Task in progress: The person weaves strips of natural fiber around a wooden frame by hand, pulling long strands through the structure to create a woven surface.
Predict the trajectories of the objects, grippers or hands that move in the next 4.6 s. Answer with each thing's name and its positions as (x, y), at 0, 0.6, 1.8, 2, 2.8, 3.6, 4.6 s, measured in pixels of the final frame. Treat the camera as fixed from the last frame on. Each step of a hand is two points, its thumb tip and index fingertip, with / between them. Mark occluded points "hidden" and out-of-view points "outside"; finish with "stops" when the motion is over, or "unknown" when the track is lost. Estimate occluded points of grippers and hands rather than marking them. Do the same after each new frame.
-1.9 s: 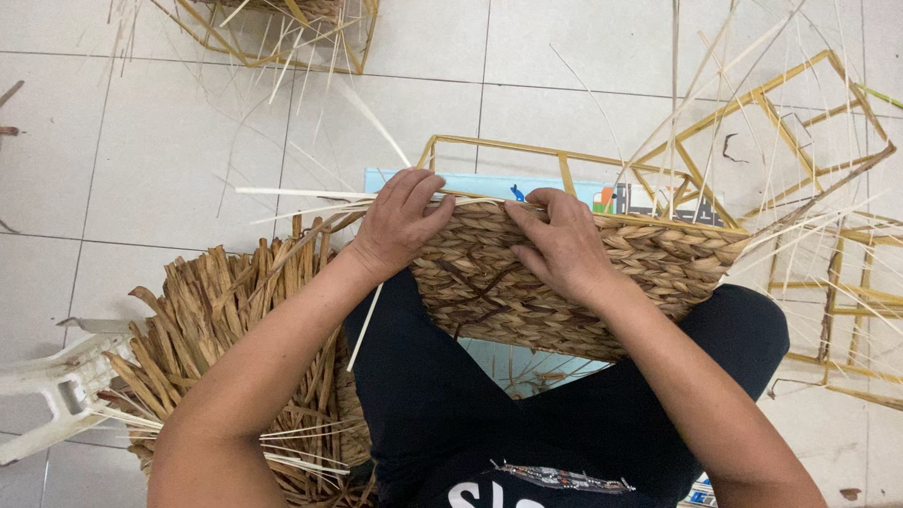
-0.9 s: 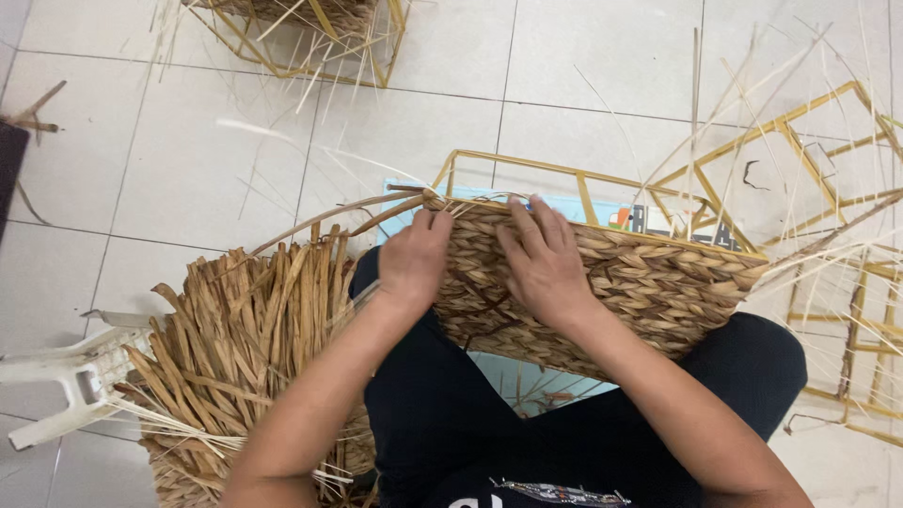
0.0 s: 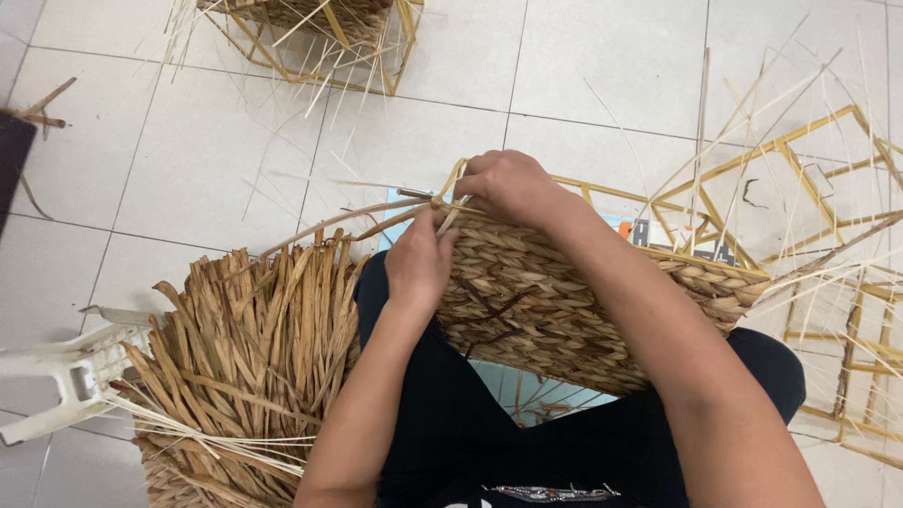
woven basket on yellow frame: (578, 296) (584, 301) (599, 310) (601, 308) (581, 291) (559, 251) (605, 53)
yellow box frame with white spokes: (783, 190) (783, 190) (783, 190) (783, 190) (783, 190) (783, 190) (844, 218)
left hand: (452, 230)/(437, 224) (434, 230)/(431, 220) (481, 232)/(485, 228) (498, 226)/(500, 222) (328, 151)/(318, 154) (456, 197)/(456, 204) (615, 226)/(609, 219)
right hand: (476, 200)/(458, 194) (481, 191)/(484, 192) (543, 285)/(542, 283) (551, 282)/(541, 284) (758, 289)/(758, 286) (721, 235)/(759, 225) (808, 295)/(816, 306)

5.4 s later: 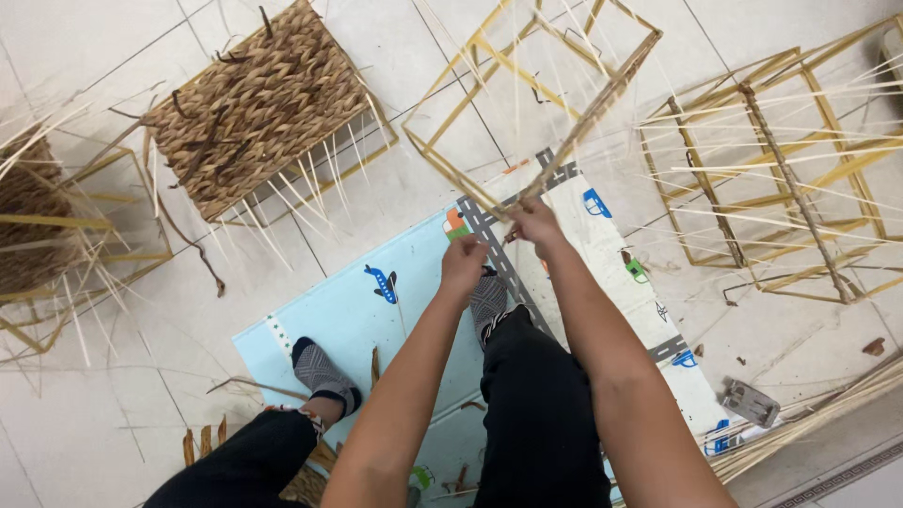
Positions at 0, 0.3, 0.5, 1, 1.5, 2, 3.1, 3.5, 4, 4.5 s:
yellow box frame with white spokes: (533, 99) (531, 92) (520, 94) (417, 208) (249, 367) (179, 357) (254, 410) (272, 402) (283, 385) (279, 395)
left hand: (486, 243)/(478, 239) (496, 218)/(477, 214) (494, 209)/(488, 209) (386, 256)/(389, 252) (169, 495)/(177, 464) (134, 489)/(134, 470) outside outside outside outside
right hand: (508, 209)/(513, 199) (507, 219)/(511, 208) (502, 224)/(502, 210) (562, 240)/(541, 240) (487, 288)/(473, 281) (461, 338)/(452, 315) (482, 379)/(476, 369) (493, 379)/(489, 372) (520, 344)/(524, 340) (535, 327)/(530, 321)

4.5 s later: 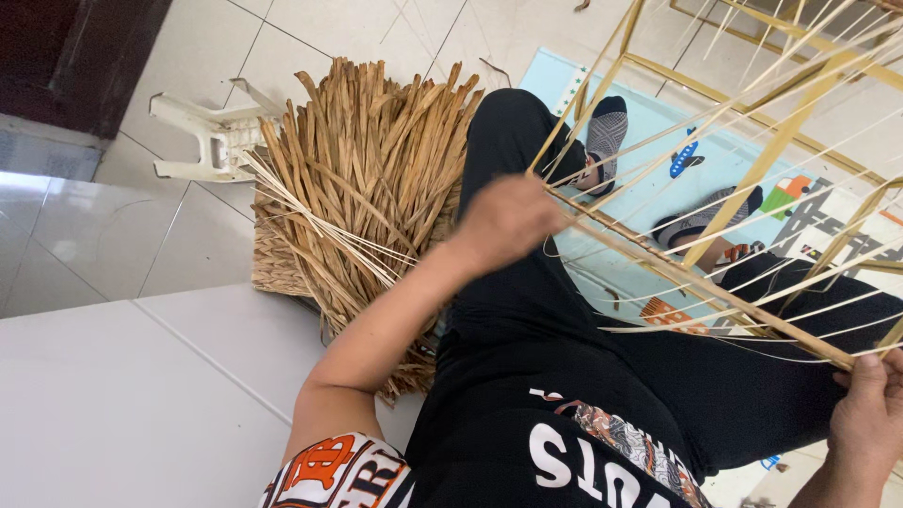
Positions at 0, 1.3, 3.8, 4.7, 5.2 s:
yellow box frame with white spokes: (755, 176) (774, 194) (779, 179) (768, 177) (768, 177)
bundle of thin white sticks: (332, 233) (313, 248) (415, 191) stops
long brown fiber strip: hidden hidden (315, 224) (641, 297) (667, 299)
left hand: (563, 224)/(548, 218) (304, 227)/(289, 219) (334, 216)/(320, 215) (593, 334)/(603, 315) (612, 244)/(618, 235)
right hand: (866, 373)/(861, 363) (894, 330)/(863, 322) (862, 335)/(849, 323) (625, 305)/(615, 285) (720, 373)/(723, 345)

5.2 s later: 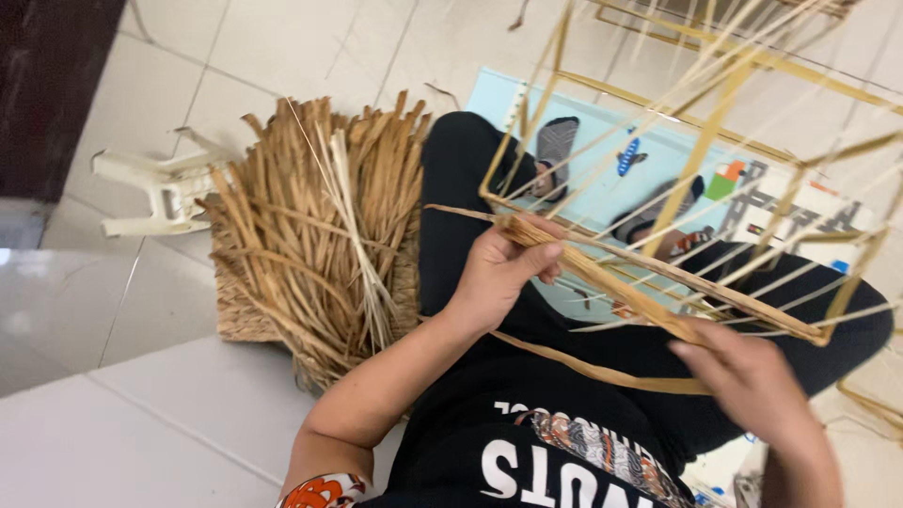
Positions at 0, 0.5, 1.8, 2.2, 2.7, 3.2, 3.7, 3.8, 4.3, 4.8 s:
yellow box frame with white spokes: (691, 162) (691, 162) (675, 177) (673, 177) (673, 173) (677, 174) (696, 173) (696, 174) (691, 172) (676, 171)
long brown fiber strip: (621, 294) (867, 426) (834, 372) (801, 346) (814, 345) (809, 342) (807, 354) (789, 352) (808, 370) (817, 366)
left hand: (557, 249)/(562, 239) (753, 320)/(754, 321) (821, 328)/(808, 316) (775, 320)/(763, 313) (666, 277)/(654, 270) (513, 243)/(508, 244) (661, 282)/(674, 271) (689, 298)/(701, 288) (690, 368)/(690, 364) (807, 358)/(783, 340)
right hand: (684, 358)/(683, 329) outside (795, 345)/(780, 350) (793, 344)/(776, 343) (796, 346)/(779, 339) (814, 352)/(797, 344) (786, 361)/(788, 341) (783, 352)/(794, 336) (799, 350)/(804, 340) (798, 338)/(810, 331)

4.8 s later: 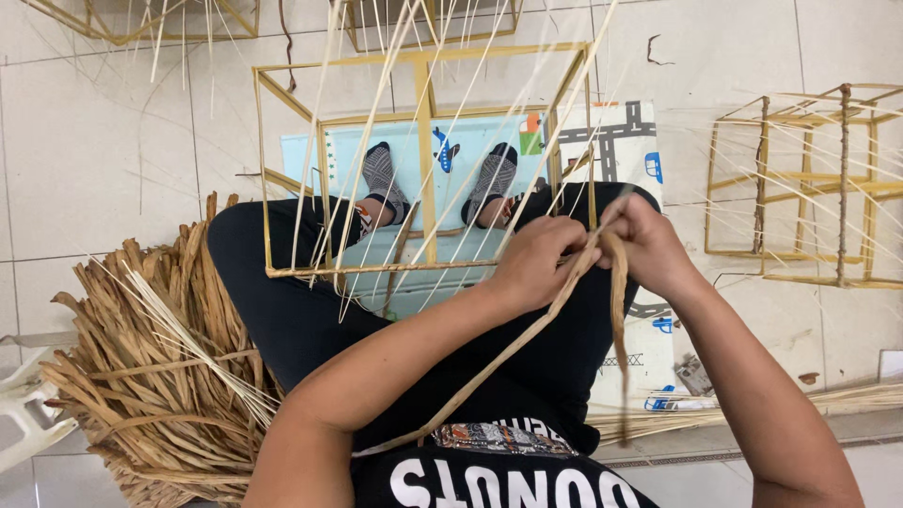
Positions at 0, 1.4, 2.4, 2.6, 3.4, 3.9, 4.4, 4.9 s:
long brown fiber strip: (614, 254) (564, 265) (563, 266) (563, 262) (543, 230) (534, 218) (533, 253) (533, 252)
left hand: (595, 256)/(575, 249) (526, 168)/(535, 131) (395, 311)/(398, 304) (535, 327)/(523, 301) (516, 253)/(515, 248) (566, 224)/(564, 224) (525, 246)/(525, 239) (501, 256)/(508, 246)
right hand: (599, 237)/(604, 226) (577, 251)/(582, 248) (578, 230)/(569, 229) (580, 235)/(574, 239) (554, 243)/(560, 236) (578, 244)/(580, 239) (559, 249)/(550, 240) (557, 233)/(552, 225)

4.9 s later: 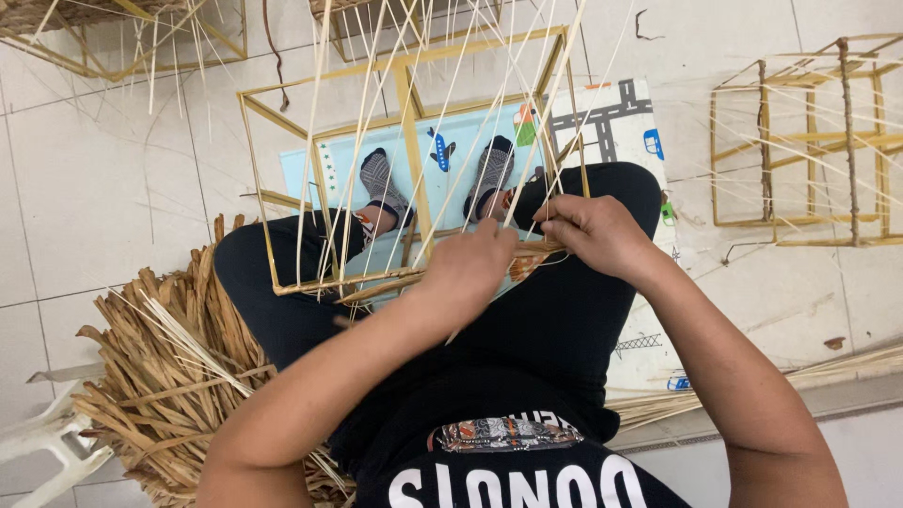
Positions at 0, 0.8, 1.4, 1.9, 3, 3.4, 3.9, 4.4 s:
long brown fiber strip: (525, 250) (526, 286) (502, 278) (514, 264) (470, 246) (500, 230) (491, 251) (477, 255)
left hand: (493, 256)/(499, 246) (531, 244)/(537, 217) (489, 240)/(503, 195) (493, 292)/(491, 269) (490, 279)/(490, 277) (517, 234)/(516, 206) (477, 221)/(487, 200) (459, 256)/(460, 236)
right hand: (546, 228)/(541, 221) (544, 255)/(541, 249) (525, 253)/(522, 248) (520, 228)/(525, 234) (494, 248)/(504, 240) (522, 250)/(528, 247) (496, 242)/(498, 234) (500, 247)/(498, 244)

